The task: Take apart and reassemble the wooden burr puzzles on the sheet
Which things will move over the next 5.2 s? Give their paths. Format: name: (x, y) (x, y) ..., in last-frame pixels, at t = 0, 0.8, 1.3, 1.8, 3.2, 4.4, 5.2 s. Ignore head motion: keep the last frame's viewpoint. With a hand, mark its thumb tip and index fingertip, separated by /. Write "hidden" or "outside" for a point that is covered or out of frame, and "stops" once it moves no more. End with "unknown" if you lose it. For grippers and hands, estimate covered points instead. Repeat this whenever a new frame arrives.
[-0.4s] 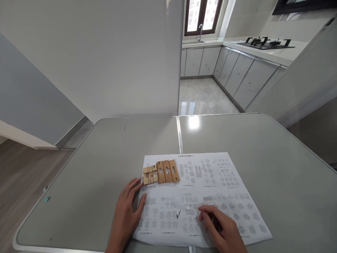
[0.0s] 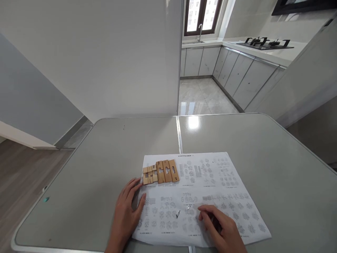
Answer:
light wooden burr puzzle pieces: (150, 175) (150, 175) (150, 175) (150, 173) (186, 202) (187, 202) (179, 200)
left hand: (143, 195)/(143, 184) (143, 195)/(143, 184) (151, 182)/(148, 164) (155, 181)/(154, 167) (187, 220)/(184, 186) (176, 207)/(178, 194) (172, 207)/(174, 192)
right hand: (202, 214)/(198, 214) (203, 213)/(198, 214) (203, 213)/(199, 214) (203, 213)/(198, 214) (203, 213)/(199, 212) (205, 209)/(198, 201) (186, 210)/(177, 202)

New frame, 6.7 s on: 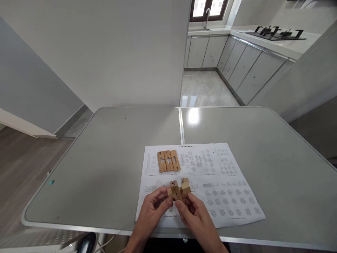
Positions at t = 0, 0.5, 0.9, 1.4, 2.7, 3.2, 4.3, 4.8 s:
light wooden burr puzzle pieces: (179, 190) (182, 190) (187, 192) (187, 192) (191, 190) (193, 194) (151, 194) (155, 198)
left hand: (174, 197)/(178, 189) (178, 194)/(179, 188) (183, 195)/(184, 193) (180, 196)/(179, 192) (188, 202)/(188, 178) (194, 207)/(195, 186) (155, 206)/(145, 189) (160, 210)/(150, 189)
right hand: (176, 199)/(174, 205) (181, 199)/(179, 208) (187, 203)/(187, 215) (188, 207)/(186, 210) (209, 200)/(201, 188) (201, 198)/(197, 191) (164, 193)/(168, 175) (167, 204)/(164, 190)

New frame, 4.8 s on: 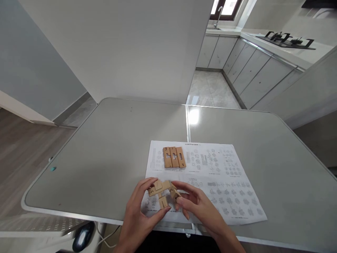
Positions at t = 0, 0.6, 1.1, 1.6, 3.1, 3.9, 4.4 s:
light wooden burr puzzle pieces: (163, 191) (184, 202) (187, 198) (187, 197) (237, 151) stops
flat wooden piece with closed slot: (181, 157) (181, 157) (181, 157) (181, 157) (181, 157) (182, 160) (191, 169)
left hand: (166, 203)/(158, 182) (184, 220)/(187, 190) (188, 214)/(186, 184) (185, 215)/(184, 182) (166, 186)/(167, 184) (174, 167)/(171, 151) (165, 168)/(166, 160)
right hand: (175, 197)/(170, 184) (191, 211)/(187, 193) (191, 195)/(184, 195) (193, 191)/(191, 206) (238, 150)/(232, 155) (183, 170)/(183, 165) (197, 177)/(196, 172)

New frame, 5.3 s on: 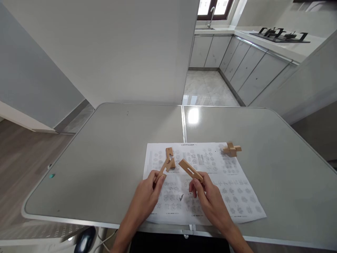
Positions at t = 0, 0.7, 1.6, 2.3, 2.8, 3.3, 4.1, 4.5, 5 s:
flat notched wooden piece marked 3: (165, 167) (179, 186) (177, 186) (176, 185) (173, 185) (162, 185) (146, 180) (154, 179) (158, 179)
flat wooden piece with C-shaped notch: (170, 157) (170, 157) (170, 157) (170, 157) (170, 157) (170, 157) (173, 168) (170, 186) (175, 190)
flat wooden piece with closed slot: (190, 171) (187, 176) (176, 189) (172, 194) (168, 194) (157, 194) (145, 191) (152, 188) (157, 189)
left hand: (165, 176)/(163, 185) (177, 188)/(176, 201) (175, 189)/(179, 198) (172, 195)/(177, 203) (166, 193)/(170, 205) (154, 193)/(157, 207) (143, 192)/(147, 209) (153, 191)/(159, 201) (159, 191)/(163, 204)
right hand: (194, 179)/(191, 182) (194, 188)/(186, 186) (185, 199)/(176, 194) (184, 205)/(174, 199) (177, 206)/(171, 199) (178, 189)/(171, 178) (173, 176)/(174, 160) (171, 199)/(173, 175) (177, 202)/(176, 178)

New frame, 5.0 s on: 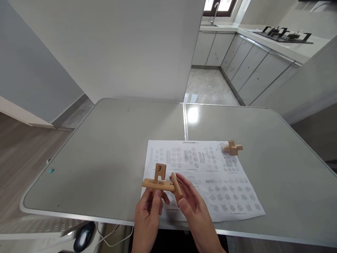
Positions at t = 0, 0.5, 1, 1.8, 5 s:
flat notched wooden piece marked 3: (160, 176) (169, 181) (178, 185) (237, 161) (239, 166)
flat wooden piece with C-shaped notch: (177, 186) (176, 196) (179, 198) (237, 168) (246, 170)
flat wooden piece with closed slot: (158, 185) (168, 191) (177, 193) (239, 166) (232, 164)
left hand: (161, 188)/(164, 200) (171, 198)/(173, 212) (180, 207)/(178, 220) (176, 201)/(178, 209) unknown
right hand: (179, 198)/(177, 174) (175, 204)/(173, 179) (178, 206)/(180, 181) (229, 166)/(244, 161) (211, 201)/(208, 197)

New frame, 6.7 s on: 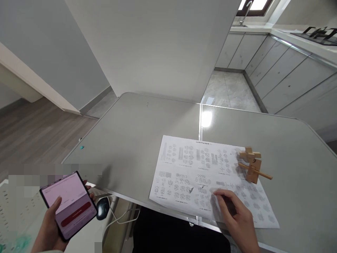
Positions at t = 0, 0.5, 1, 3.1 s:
smartphone: (69, 205) (62, 211) (62, 212) hidden
left hand: (74, 196)/(83, 184) (55, 199)/(79, 181) (55, 195)/(77, 182) unknown

